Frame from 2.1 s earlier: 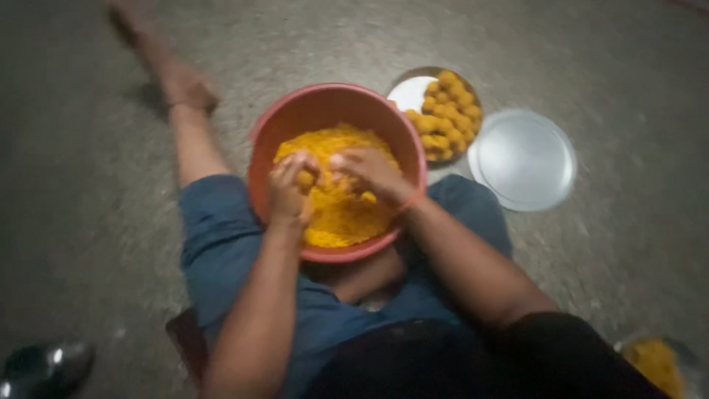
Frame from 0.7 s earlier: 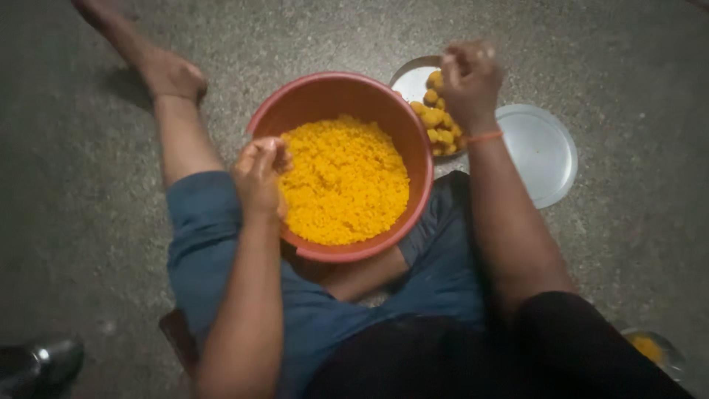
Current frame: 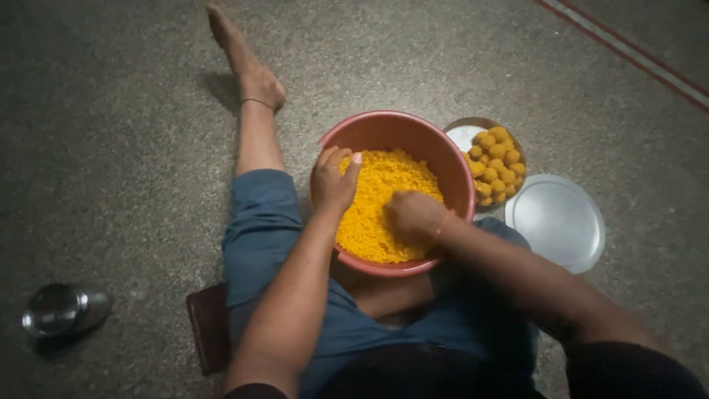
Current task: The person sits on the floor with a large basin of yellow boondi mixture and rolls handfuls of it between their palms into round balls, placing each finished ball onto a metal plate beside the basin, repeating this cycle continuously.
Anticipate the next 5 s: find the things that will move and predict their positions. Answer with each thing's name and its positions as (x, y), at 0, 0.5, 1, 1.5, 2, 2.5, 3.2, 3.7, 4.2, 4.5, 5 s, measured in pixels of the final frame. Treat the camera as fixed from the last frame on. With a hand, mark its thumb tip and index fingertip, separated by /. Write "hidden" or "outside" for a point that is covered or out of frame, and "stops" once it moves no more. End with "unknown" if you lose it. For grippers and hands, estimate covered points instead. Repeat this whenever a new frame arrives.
yellow boondi ball: hidden (377, 211) (378, 185) (367, 193) (367, 190) (366, 187) (376, 180) (384, 175) (372, 182) (365, 185) (355, 193)
left hand: (358, 158)/(349, 152) (353, 151)/(345, 144) (368, 171)/(369, 165) (378, 173)/(374, 180) (382, 171)/(366, 138) (343, 165)/(348, 151) (391, 182)/(386, 148) (374, 179)/(345, 147) (395, 193)/(380, 156) (350, 166)/(366, 168) (345, 159)/(365, 173)
right hand: (389, 231)/(395, 225) (374, 220)/(371, 209) (389, 157)/(383, 155) (385, 182)/(365, 179) (377, 180)/(363, 186) (384, 168)/(382, 157) (397, 178)/(379, 182) (403, 170)/(393, 156) (396, 167)/(378, 188) (365, 200)/(370, 171) (379, 199)/(372, 177)

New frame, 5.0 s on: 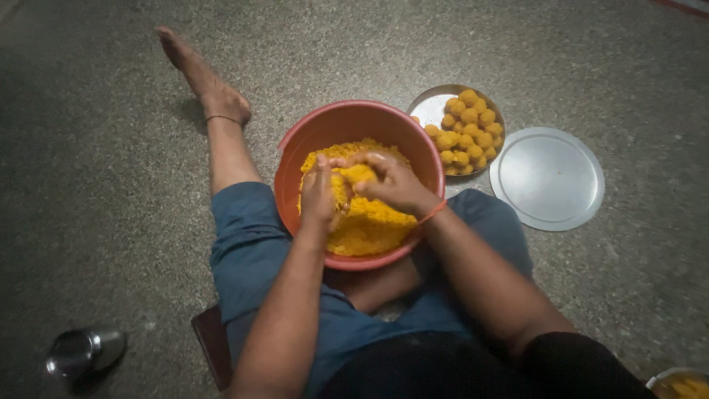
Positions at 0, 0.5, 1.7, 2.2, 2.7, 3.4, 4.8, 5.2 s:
yellow boondi ball: (339, 188) (330, 186) (334, 177) (330, 190) (329, 192) hidden (322, 200) (321, 199)
yellow boondi ball: (361, 175) hidden (371, 160) (375, 165) (379, 170) (378, 168) hidden hidden
left hand: (320, 157)/(345, 166) (322, 153)/(329, 178) (325, 160)/(333, 154) (323, 160)/(332, 180) (311, 156)/(326, 181) (349, 165)/(357, 167) (318, 164)/(326, 187) (304, 158)/(318, 190)
right hand: (358, 190)/(347, 169) (356, 170)/(360, 172) (379, 153)/(366, 150) (367, 160)/(373, 167) (372, 175)/(372, 174) (365, 177)/(361, 163) (351, 186)/(355, 175) (353, 160)/(371, 176)

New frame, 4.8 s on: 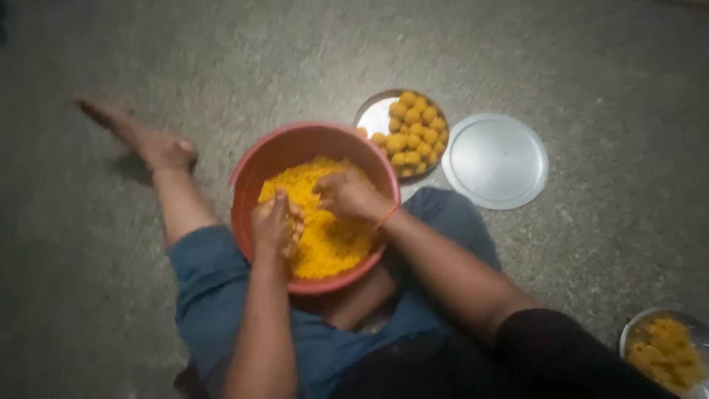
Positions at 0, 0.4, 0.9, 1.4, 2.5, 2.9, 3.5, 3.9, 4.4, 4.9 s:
yellow boondi ball: (289, 224) (287, 224) (289, 208) (287, 212) (299, 203) (300, 218) (290, 208) (289, 209) (287, 211) (296, 203)
left hand: (277, 190)/(291, 210) (261, 187)/(282, 215) (280, 184)/(284, 184) (250, 183)/(284, 200) (285, 188)/(293, 184) (282, 182)/(295, 207) (276, 179)/(287, 181) (286, 188)/(292, 218) (273, 185)/(285, 194) (287, 188)/(292, 187)
right hand: (315, 205)/(317, 193) (310, 179)/(333, 191) (328, 169)/(327, 178) (326, 201)/(329, 202) (328, 181)/(327, 169) (335, 158)/(349, 180) (334, 211)/(327, 205) (327, 165)/(342, 189) (329, 156)/(334, 169) (330, 169)/(325, 166)

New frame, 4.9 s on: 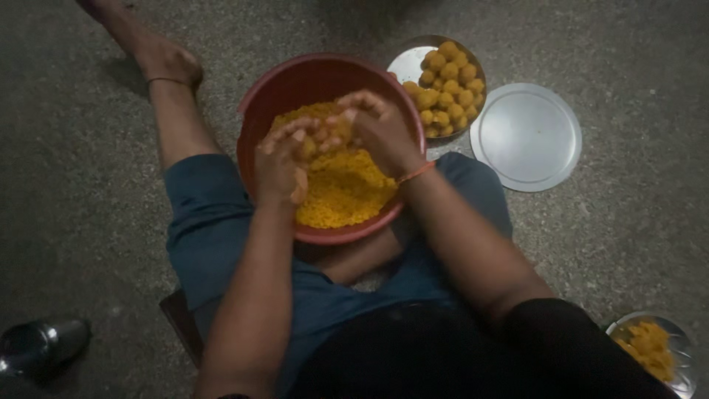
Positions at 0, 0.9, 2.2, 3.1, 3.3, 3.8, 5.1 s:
yellow boondi ball: (307, 146) (298, 160) hidden hidden hidden hidden hidden
left hand: (300, 128)/(305, 127) (291, 120)/(294, 143) (294, 122)/(301, 121) (307, 101)/(304, 108) (305, 105)/(304, 114) (320, 108)/(333, 110) (340, 130)/(328, 103)
right hand: (350, 115)/(345, 111) (344, 116)/(349, 141) (445, 75)/(446, 60) (370, 177)/(363, 151) (363, 198)/(340, 180) (339, 129)/(341, 92) (347, 123)/(327, 131)

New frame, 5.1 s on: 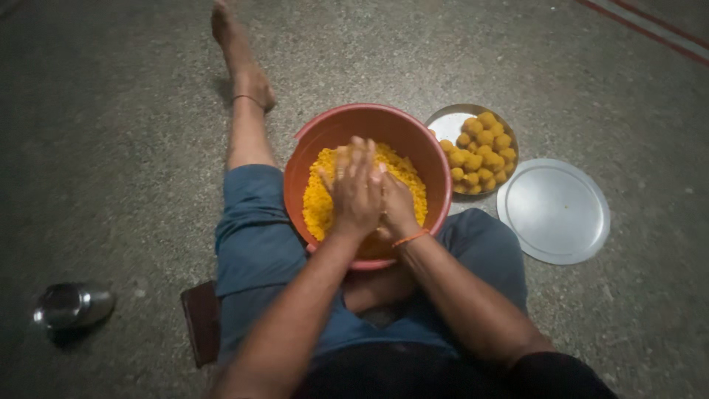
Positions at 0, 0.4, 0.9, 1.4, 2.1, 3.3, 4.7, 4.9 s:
yellow boondi ball: hidden (382, 183) (386, 172) (384, 179) (381, 191) (345, 176) (352, 187) (352, 171)
left hand: (377, 172)/(370, 147) (384, 191)/(358, 147) (348, 172)/(356, 158) (379, 168)/(359, 133) (374, 169)/(351, 136) (363, 164)/(363, 173) (350, 157)/(361, 175) (355, 166)/(357, 156)
right hand: (384, 168)/(365, 172) (383, 160)/(385, 171) (417, 153)/(393, 153) (389, 166)/(369, 173) (385, 163)/(368, 170) (393, 169)/(392, 167) (375, 189)/(372, 162) (391, 171)/(385, 149)

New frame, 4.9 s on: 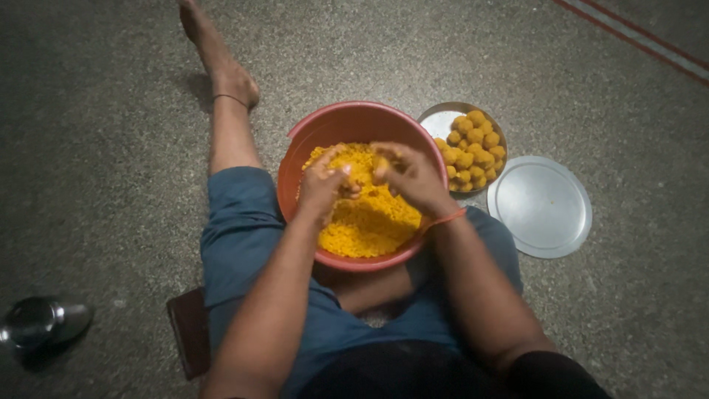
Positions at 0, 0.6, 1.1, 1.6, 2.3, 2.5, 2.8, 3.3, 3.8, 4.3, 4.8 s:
yellow boondi ball: (341, 170) (329, 174) (350, 174) (341, 183) (346, 170) (329, 179) (332, 187) (341, 179) (336, 182) (330, 185) (350, 180)
yellow boondi ball: (381, 165) (387, 166) (391, 167) (391, 168) (392, 171) (393, 170) (395, 170) (388, 162) hidden hidden hidden
left hand: (344, 164)/(346, 154) (347, 162)/(343, 173) (345, 164)/(348, 155) (342, 158)/(345, 166) (335, 156)/(341, 147) (329, 152)/(333, 155) (326, 153)/(333, 174) (334, 156)/(341, 162) (343, 156)/(335, 181) (326, 148)/(331, 165) (344, 166)/(349, 156)
right hand: (382, 170)/(376, 147) (392, 148)/(400, 172) (378, 179)/(384, 164) (387, 151)/(382, 156) (374, 175)/(382, 173) (372, 192)/(369, 184) (371, 173)/(379, 173) (388, 156)/(387, 151) (396, 141)/(396, 170) (398, 135)/(394, 157) (365, 177)/(360, 163)

